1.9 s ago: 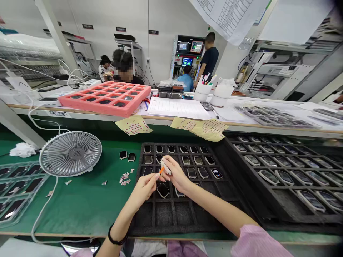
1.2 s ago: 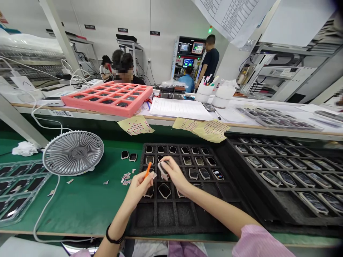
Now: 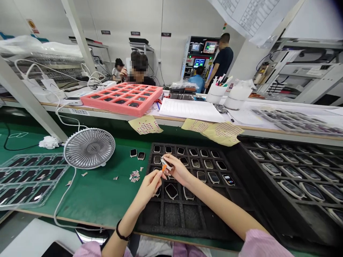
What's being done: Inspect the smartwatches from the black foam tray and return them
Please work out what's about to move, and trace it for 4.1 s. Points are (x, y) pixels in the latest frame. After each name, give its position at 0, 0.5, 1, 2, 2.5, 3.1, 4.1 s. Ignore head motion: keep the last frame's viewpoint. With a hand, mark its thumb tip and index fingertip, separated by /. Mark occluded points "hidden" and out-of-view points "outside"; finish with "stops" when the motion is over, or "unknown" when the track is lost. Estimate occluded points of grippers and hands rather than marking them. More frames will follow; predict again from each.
orange pry stick: (163, 170) (166, 171) (166, 171) (165, 172) (156, 169) (126, 168) (150, 167)
silver smartwatch: (167, 164) (171, 166) (171, 167) (170, 170) (163, 171) (174, 153) (170, 160)
left hand: (163, 172)/(164, 180) (167, 173)/(168, 182) (166, 173)/(167, 181) (165, 175)/(167, 182) (161, 169)/(159, 177) (132, 169)/(127, 178) (149, 170)/(153, 174)
right hand: (163, 157)/(162, 160) (166, 158)/(169, 162) (166, 159)/(168, 165) (164, 160)/(168, 170) (162, 163)/(161, 164) (172, 150)/(170, 150) (155, 155)/(153, 155)

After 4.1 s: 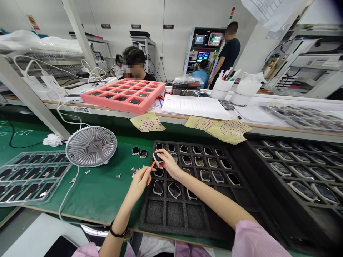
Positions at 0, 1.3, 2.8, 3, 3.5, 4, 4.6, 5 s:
orange pry stick: (152, 166) (155, 166) (149, 173) (155, 172) (158, 172) (153, 171) (158, 174) (157, 173)
left hand: (152, 168)/(155, 172) (154, 168)/(156, 177) (148, 175)/(150, 180) (155, 174)/(156, 183) (158, 174)/(159, 184) (154, 175)/(155, 185) (159, 177)/(160, 187) (158, 175)/(159, 186)
right hand: (157, 153)/(155, 153) (156, 157)/(157, 157) (154, 169)/(157, 165) (158, 160)/(157, 162) (158, 160)/(159, 165) (158, 161)/(162, 167) (159, 162)/(160, 165) (158, 161)/(161, 169)

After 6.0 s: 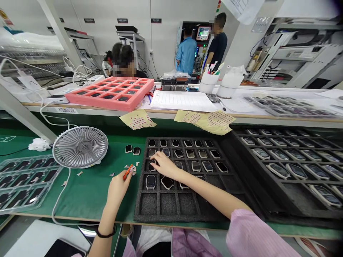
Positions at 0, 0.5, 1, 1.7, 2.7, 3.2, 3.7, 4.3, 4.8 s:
orange pry stick: (128, 172) (135, 169) (159, 169) (164, 166) (165, 169) (136, 168) (135, 168) (166, 171) (165, 170)
silver smartwatch: (166, 166) (165, 165) (168, 160) (165, 171) (169, 167) (170, 158) (166, 165) stops
left hand: (131, 172)/(130, 176) (140, 169)/(137, 168) (160, 170)/(161, 178) (166, 167)/(166, 178) (164, 170)/(165, 180) (146, 166)/(141, 175) (138, 168)/(138, 168) (166, 173)/(169, 175) (165, 173)/(169, 177)
right hand: (152, 163)/(151, 162) (164, 165)/(167, 163) (165, 154)/(164, 155) (160, 161)/(165, 170) (164, 157)/(167, 164) (166, 155)/(165, 156) (178, 164)/(176, 161) (170, 166)/(171, 162) (177, 158)/(172, 158)

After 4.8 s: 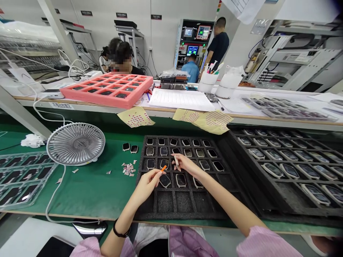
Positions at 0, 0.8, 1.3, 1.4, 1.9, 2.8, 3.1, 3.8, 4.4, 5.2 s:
orange pry stick: (163, 169) (166, 171) (172, 172) (173, 173) (172, 174) (171, 174) (172, 176) (138, 169) (131, 168) (176, 175)
silver smartwatch: (176, 162) (174, 166) (176, 168) (176, 169) (177, 171) (176, 171) (176, 173) (178, 159) (178, 164) (178, 164)
left hand: (163, 172)/(166, 176) (165, 175)/(167, 180) (171, 175)/(173, 184) (172, 176)/(174, 186) (172, 176)/(174, 186) (170, 177)/(172, 187) (171, 178)/(172, 190) (146, 169)/(142, 178) (134, 168)/(133, 170) (174, 178)/(177, 185)
right hand: (175, 157)/(170, 157) (173, 168)/(169, 162) (173, 160)/(172, 162) (173, 159)/(173, 163) (173, 161)/(174, 164) (173, 161)/(174, 164) (171, 163)/(172, 167) (176, 156)/(174, 156) (193, 163)/(193, 163) (187, 162)/(185, 161)

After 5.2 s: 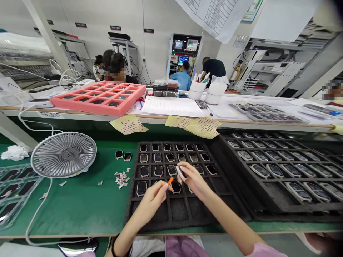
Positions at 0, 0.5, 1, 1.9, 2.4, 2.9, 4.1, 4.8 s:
orange pry stick: (170, 181) (172, 182) (164, 181) (134, 173) (159, 181) (178, 181) (168, 183) (119, 179)
silver smartwatch: (181, 173) (177, 178) (172, 180) (186, 170) stops
silver smartwatch: (199, 168) (199, 168) (199, 168) (197, 168) (196, 167) (183, 178) (175, 182) (198, 169)
left hand: (167, 184)/(171, 192) (171, 185)/(174, 195) (169, 180)/(167, 192) (135, 176)/(137, 180) (159, 185)/(161, 190) (176, 184)/(178, 195) (176, 182)/(173, 192) (123, 180)/(120, 189)
right hand: (180, 167)/(178, 166) (173, 169)/(174, 172) (168, 172)/(168, 173) (195, 165)/(195, 163) (193, 163)/(193, 163) (180, 166)/(181, 171) (171, 172)/(172, 174) (203, 162)/(206, 163)

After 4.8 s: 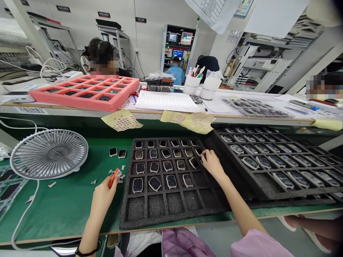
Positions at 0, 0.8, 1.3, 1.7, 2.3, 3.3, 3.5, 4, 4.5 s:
orange pry stick: (113, 178) (174, 179) (171, 177) (170, 177) (117, 177) (141, 172) (140, 172) (140, 171) (147, 171)
silver smartwatch: (204, 159) (179, 175) (176, 174) (174, 175) (198, 161) (195, 166) stops
silver smartwatch: (138, 185) (138, 185) (138, 185) (138, 185) (138, 185) (137, 187) (137, 187) (158, 181) (182, 180)
left hand: (118, 178)/(115, 187) (172, 181)/(174, 192) (169, 179)/(171, 190) (169, 180)/(170, 192) (125, 176)/(119, 186) (135, 193)/(140, 186) (133, 192)/(141, 184) (157, 183)/(156, 178) (173, 176)/(171, 173)
right hand: (198, 156)/(201, 158) (175, 165)/(175, 169) (172, 165)/(173, 167) (170, 166)/(171, 170) (197, 156)/(195, 157) (196, 169)/(191, 164) (196, 169)/(191, 165) (197, 170)/(192, 166) (185, 190)/(182, 180)

